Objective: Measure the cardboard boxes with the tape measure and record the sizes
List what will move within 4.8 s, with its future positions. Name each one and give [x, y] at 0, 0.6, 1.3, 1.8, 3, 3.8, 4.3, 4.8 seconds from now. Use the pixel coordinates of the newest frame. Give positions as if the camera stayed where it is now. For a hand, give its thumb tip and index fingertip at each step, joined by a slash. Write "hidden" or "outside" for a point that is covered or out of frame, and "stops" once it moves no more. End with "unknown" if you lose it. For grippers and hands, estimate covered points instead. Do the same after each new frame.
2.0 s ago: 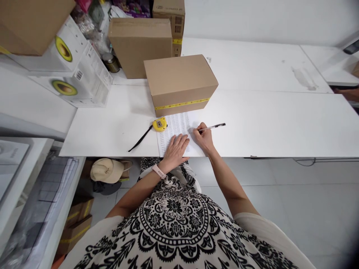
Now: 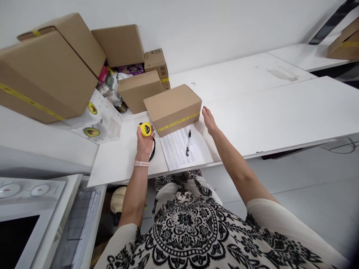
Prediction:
cardboard box with yellow tape: [173, 109] [160, 124] [156, 147] stops
yellow tape measure: [146, 129] [112, 157] [150, 176] [103, 163] [106, 162] [106, 162] [105, 167] [172, 197]
left hand: [139, 125]/[148, 125] [97, 161]/[111, 147] [156, 193]/[151, 160] [102, 165]/[108, 155] [103, 159]/[111, 161] [103, 159]/[110, 162] [107, 167]/[111, 158] [176, 209]/[177, 183]
right hand: [202, 108]/[201, 106] [192, 139]/[201, 118] [169, 160]/[161, 162] [194, 119]/[198, 127] [178, 128]/[185, 132] [177, 128]/[185, 133] [179, 127]/[185, 131] [148, 115]/[155, 118]

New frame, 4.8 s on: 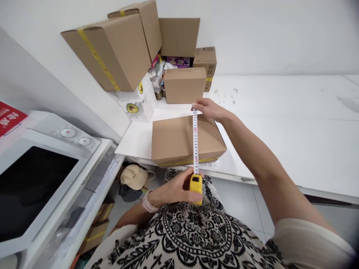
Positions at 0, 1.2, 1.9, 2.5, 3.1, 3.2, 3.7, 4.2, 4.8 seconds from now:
cardboard box with yellow tape: [187, 140] [187, 140] [187, 140] [193, 132] [193, 133] [192, 135] stops
yellow tape measure: [196, 188] [199, 174] [151, 172] [143, 139] [199, 165] [205, 162] [205, 166] stops
left hand: [204, 199]/[204, 178] [206, 175]/[199, 157] [154, 181]/[147, 158] [142, 142]/[138, 131] [196, 167]/[196, 155] [205, 162]/[202, 156] [210, 159]/[206, 160] [208, 164]/[205, 153] [210, 164]/[205, 153]
right hand: [191, 106]/[196, 110] [184, 116]/[190, 117] [236, 112]/[230, 114] [230, 133]/[230, 118] [226, 115]/[224, 96] [217, 114]/[210, 98] [204, 116]/[192, 112] [204, 115]/[193, 114] [204, 115]/[193, 114]

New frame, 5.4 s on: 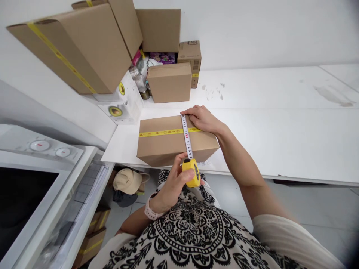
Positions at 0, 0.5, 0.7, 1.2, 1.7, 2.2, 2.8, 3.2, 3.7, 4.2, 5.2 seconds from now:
cardboard box with yellow tape: [176, 139] [176, 139] [176, 139] [176, 139] [176, 139] [170, 136] [152, 119] stops
yellow tape measure: [191, 173] [190, 171] [190, 170] [194, 177] [202, 181] [204, 169] [187, 142] [183, 142] stops
black and clear pen: hidden hidden hidden hidden hidden hidden [215, 146] [233, 143] [226, 150] [227, 144] [225, 145]
left hand: [193, 169]/[191, 157] [193, 167]/[191, 157] [192, 166]/[191, 157] [201, 190]/[198, 166] [208, 197]/[206, 167] [208, 179]/[212, 159] [187, 146]/[190, 136] [214, 172]/[213, 155] [204, 168]/[209, 157] stops
right hand: [190, 115]/[179, 115] [189, 115]/[179, 115] [190, 114]/[179, 115] [207, 110]/[207, 106] [221, 168]/[216, 165] [208, 144]/[208, 140] [216, 146]/[211, 141] [227, 139]/[226, 141] [209, 141]/[211, 144] [209, 143]/[211, 145] [208, 146]/[213, 149]

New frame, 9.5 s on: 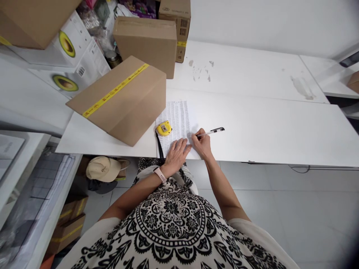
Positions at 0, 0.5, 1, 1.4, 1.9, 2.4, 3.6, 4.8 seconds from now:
cardboard box with yellow tape: [122, 99] [122, 99] [122, 99] [122, 99] [122, 99] [122, 99] [164, 119] [154, 126]
yellow tape measure: [164, 129] [164, 129] [164, 129] [164, 129] [164, 129] [164, 130] [127, 158] [129, 178]
black and clear pen: [210, 132] [210, 132] [210, 133] [210, 132] [208, 141] [196, 152] stops
left hand: [184, 155]/[189, 145] [184, 156]/[189, 145] [184, 156]/[190, 145] [184, 156]/[190, 145] [183, 150]/[183, 140] [168, 135]/[163, 124] [127, 165]/[131, 139] [131, 190]/[129, 146]
right hand: [192, 135]/[196, 138] [193, 134]/[197, 138] [194, 134]/[197, 137] [194, 135]/[197, 138] [205, 131]/[200, 126] [208, 136]/[206, 127] [198, 137]/[205, 130] [185, 171]/[187, 171]

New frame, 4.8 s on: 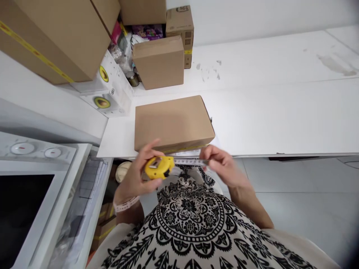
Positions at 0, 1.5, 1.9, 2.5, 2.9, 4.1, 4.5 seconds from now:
yellow tape measure: [159, 167] [121, 127] [121, 129] [121, 129] [121, 130] [202, 187] [195, 177]
left hand: [161, 178]/[156, 142] [120, 122]/[122, 119] [121, 124]/[123, 126] [121, 125]/[124, 128] [121, 125]/[124, 127] [206, 201]/[210, 166] [203, 193]/[204, 157]
right hand: [208, 158]/[209, 161] [204, 109]/[208, 114] [204, 110]/[208, 114] [203, 110]/[208, 115] [203, 111]/[211, 122] [169, 98]/[179, 100] [169, 100]/[179, 100]

